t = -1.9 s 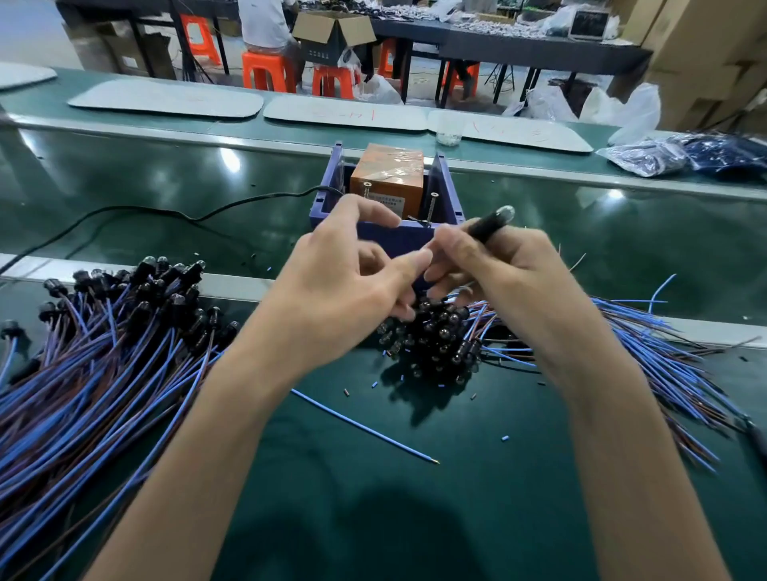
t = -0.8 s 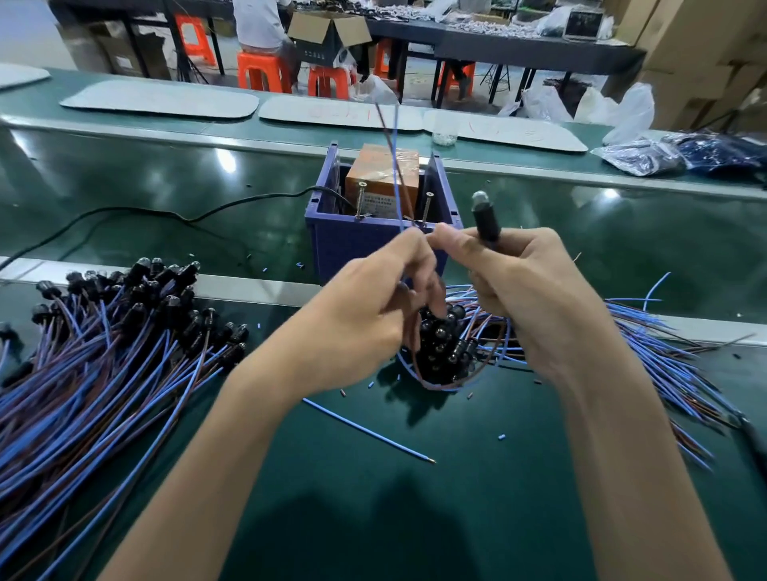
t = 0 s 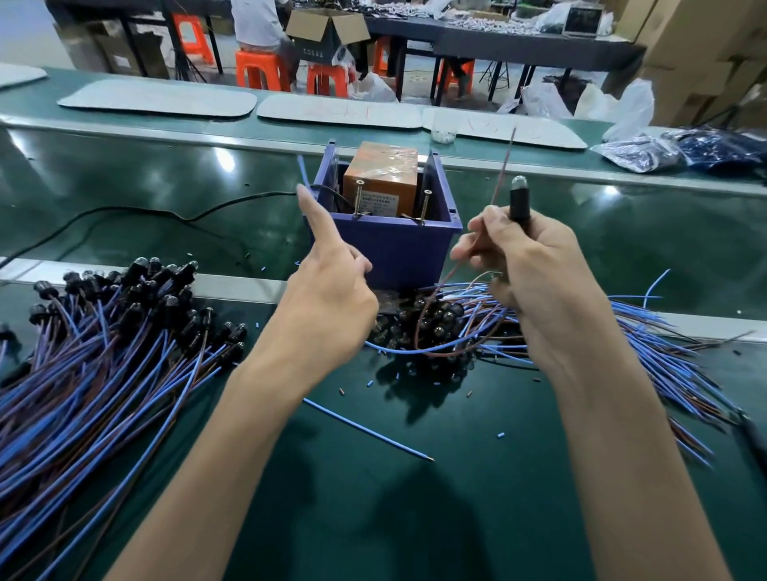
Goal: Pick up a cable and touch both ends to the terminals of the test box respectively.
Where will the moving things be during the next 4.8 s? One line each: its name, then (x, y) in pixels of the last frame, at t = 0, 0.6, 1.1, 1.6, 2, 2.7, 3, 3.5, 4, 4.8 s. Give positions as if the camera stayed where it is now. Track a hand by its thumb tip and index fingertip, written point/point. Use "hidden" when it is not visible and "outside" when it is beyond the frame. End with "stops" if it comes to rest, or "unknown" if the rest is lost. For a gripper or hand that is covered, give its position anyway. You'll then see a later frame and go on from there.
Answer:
blue and brown cable with black bulb socket: (417, 351) (426, 341) (420, 339) (422, 350) (422, 350) (419, 351) (418, 352) (421, 352) (421, 346) (428, 367)
left hand: (353, 271)/(305, 173) (328, 256)/(348, 231) (305, 247)/(336, 224) (314, 261)/(337, 234) (314, 261)/(333, 231) (310, 281)/(353, 248) (311, 287)/(356, 251) (310, 273)/(345, 242) (301, 262)/(318, 228) (311, 296)/(337, 290)
right hand: (483, 209)/(469, 226) (480, 229)/(467, 208) (471, 246)/(458, 223) (464, 257)/(447, 229) (465, 257)/(451, 233) (467, 273)/(443, 247) (467, 277)/(449, 254) (468, 274)/(443, 249) (467, 273)/(449, 251) (491, 221)/(449, 249)

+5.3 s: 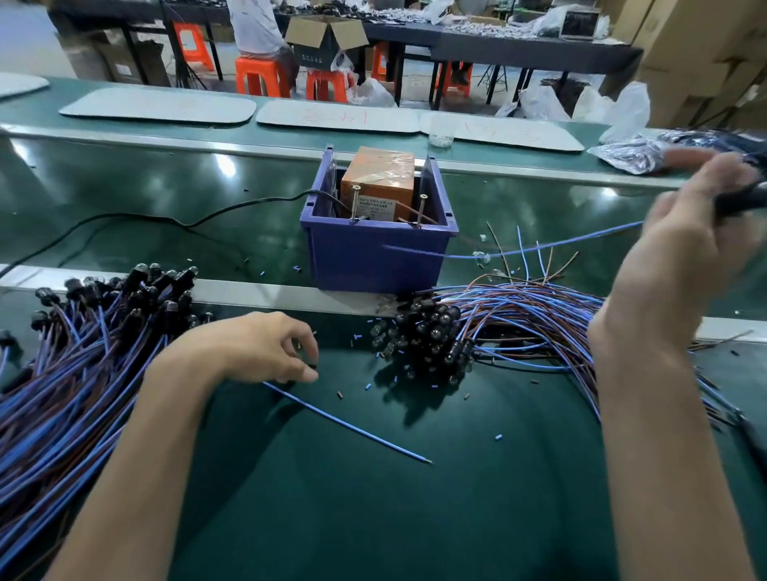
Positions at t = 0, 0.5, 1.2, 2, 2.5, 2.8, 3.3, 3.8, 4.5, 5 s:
blue and brown cable with black bulb socket: (575, 240) (545, 206) (465, 293) hidden hidden hidden hidden hidden hidden hidden
blue and brown cable with black bulb socket: hidden hidden hidden (400, 283) (362, 273) (399, 323) (428, 376) (436, 387) (442, 364) (439, 355)
left hand: (316, 376)/(317, 363) (245, 334)/(230, 319) (262, 358)/(244, 354) (398, 251)/(385, 254) (325, 236)/(260, 205) (308, 247)/(291, 203) (391, 295)/(375, 286) (424, 302)/(395, 295) (373, 258)/(384, 233) (328, 249)/(322, 215)
right hand: (745, 210)/(687, 229) (548, 201)/(534, 186) (477, 293)/(445, 279) (422, 254)/(416, 244) (443, 225)/(417, 238) (489, 198)/(453, 225) (439, 248)/(440, 254) (402, 280)/(406, 279) (444, 250)/(445, 221) (465, 259)/(456, 212)

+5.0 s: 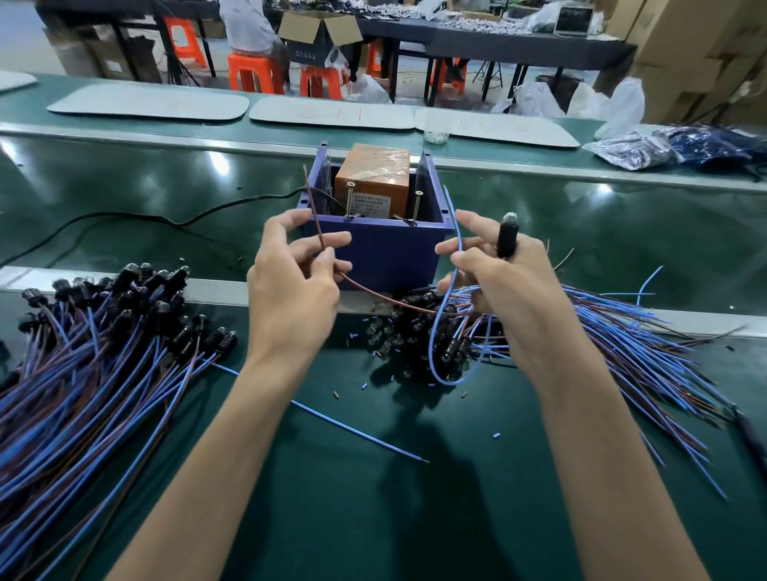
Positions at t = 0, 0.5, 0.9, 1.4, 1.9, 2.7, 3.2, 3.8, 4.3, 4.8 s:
blue and brown cable with black bulb socket: (436, 353) (438, 347) (440, 340) (451, 335) (455, 332) (419, 356) (544, 214) (511, 270) hidden hidden
blue and brown cable with black bulb socket: (314, 412) (314, 412) (314, 412) (314, 412) (314, 412) (314, 412) (314, 412) (300, 407) (300, 404) (383, 373)
left hand: (323, 247)/(316, 212) (323, 259)/(326, 223) (327, 271)/(334, 237) (329, 272)/(342, 235) (327, 273)/(341, 237) (346, 282)/(355, 254) (349, 333)/(342, 338) (252, 393)/(253, 378) (267, 387)/(261, 384) (369, 358)/(382, 362)
right hand: (461, 256)/(452, 209) (456, 260)/(439, 222) (449, 263)/(431, 232) (455, 267)/(432, 234) (452, 266)/(430, 257) (493, 198)/(457, 252) (617, 168)/(590, 176) (498, 265)/(490, 237) (497, 299)/(451, 268) (388, 392)/(393, 376)

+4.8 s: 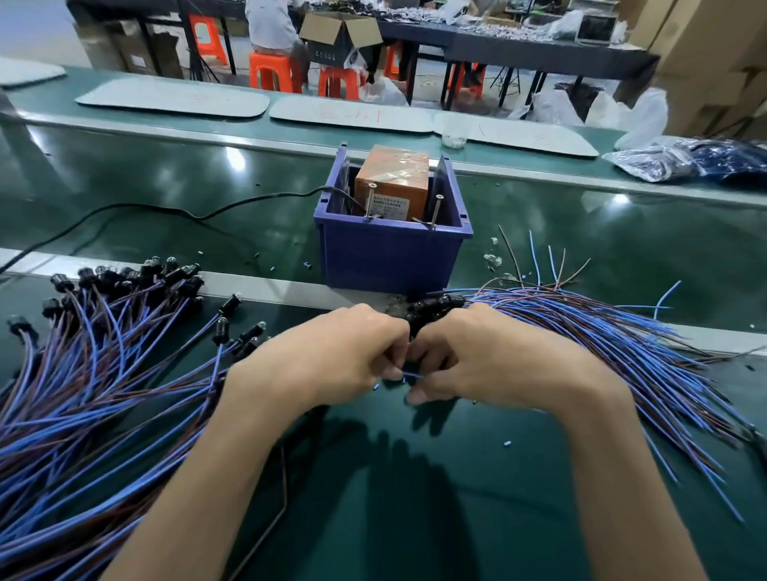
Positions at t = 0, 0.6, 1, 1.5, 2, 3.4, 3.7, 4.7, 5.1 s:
blue and brown cable with black bulb socket: (407, 375) (388, 393) (383, 381) (380, 371) (380, 353) (441, 259) (431, 266) (393, 293) (393, 263)
left hand: (382, 359)/(396, 364) (340, 406)/(347, 363) (305, 341)/(312, 325) (312, 389)/(322, 359) (247, 295)/(244, 291) (369, 294)/(364, 284) (425, 272)/(403, 284) (262, 248)/(273, 239) (283, 262)/(287, 243)
right hand: (402, 394)/(407, 378) (421, 389)/(430, 405) (440, 391)/(443, 412) (442, 371)/(430, 389) (453, 366)/(441, 379) (456, 254)/(468, 285) (401, 237)/(383, 302) (452, 321)/(371, 304) (443, 221)/(437, 278)

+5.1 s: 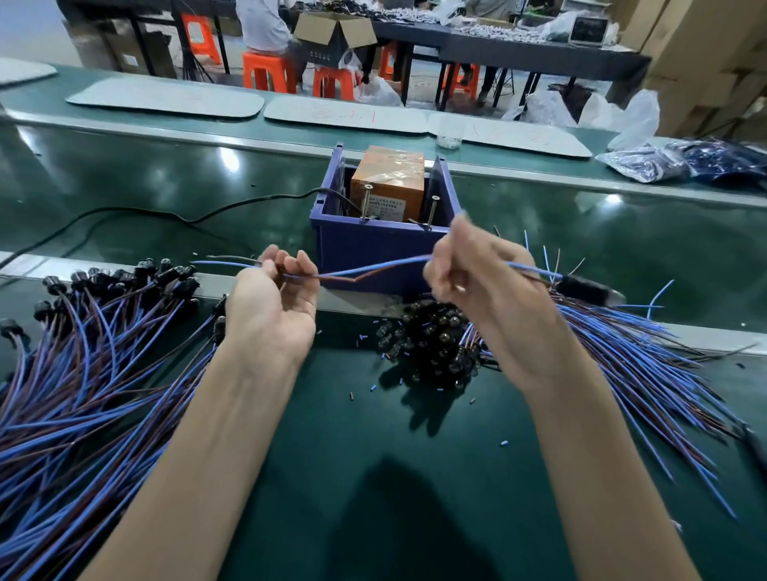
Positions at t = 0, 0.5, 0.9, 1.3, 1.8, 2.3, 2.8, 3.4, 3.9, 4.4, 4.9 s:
blue and brown cable with black bulb socket: (389, 265) (413, 378) (422, 389) (430, 373) (434, 344) stops
left hand: (279, 263)/(283, 244) (366, 245)/(381, 259) (416, 266)/(449, 285) (361, 235)/(365, 222) (324, 240)/(328, 205) (331, 250)/(337, 222) (329, 257)/(342, 235) (327, 261)/(353, 240) (322, 262)/(355, 246) stops
right hand: (439, 223)/(434, 280) (450, 231)/(425, 260) (419, 260)/(411, 265) (449, 245)/(442, 251) (468, 258)/(457, 237) (489, 252)/(482, 233) (471, 257)/(463, 234) (457, 274)/(440, 236) (467, 278)/(444, 239) stops

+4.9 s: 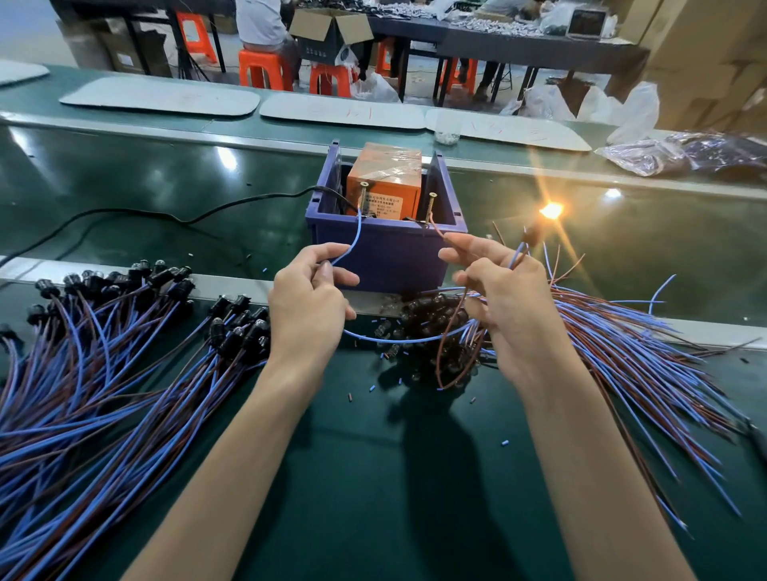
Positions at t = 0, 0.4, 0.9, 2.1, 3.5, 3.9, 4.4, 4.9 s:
blue and brown cable with black bulb socket: (431, 339) (434, 344) (424, 335) (472, 309) hidden hidden hidden hidden
blue and brown cable with black bulb socket: hidden hidden hidden hidden (401, 271) (424, 332) (426, 382) (429, 391)
left hand: (317, 261)/(351, 246) (328, 267)/(359, 260) (299, 298)/(294, 286) (255, 356)/(267, 319) (327, 227)/(301, 207) (330, 261)/(330, 199) (366, 236)/(315, 182) (424, 269)/(447, 235)
right hand: (466, 272)/(441, 239) (467, 238)/(435, 248) (565, 205)/(517, 227) (481, 315)/(479, 324) (536, 185)/(497, 223) (546, 200)/(519, 218) (431, 261)/(422, 267) (428, 249)/(419, 266)

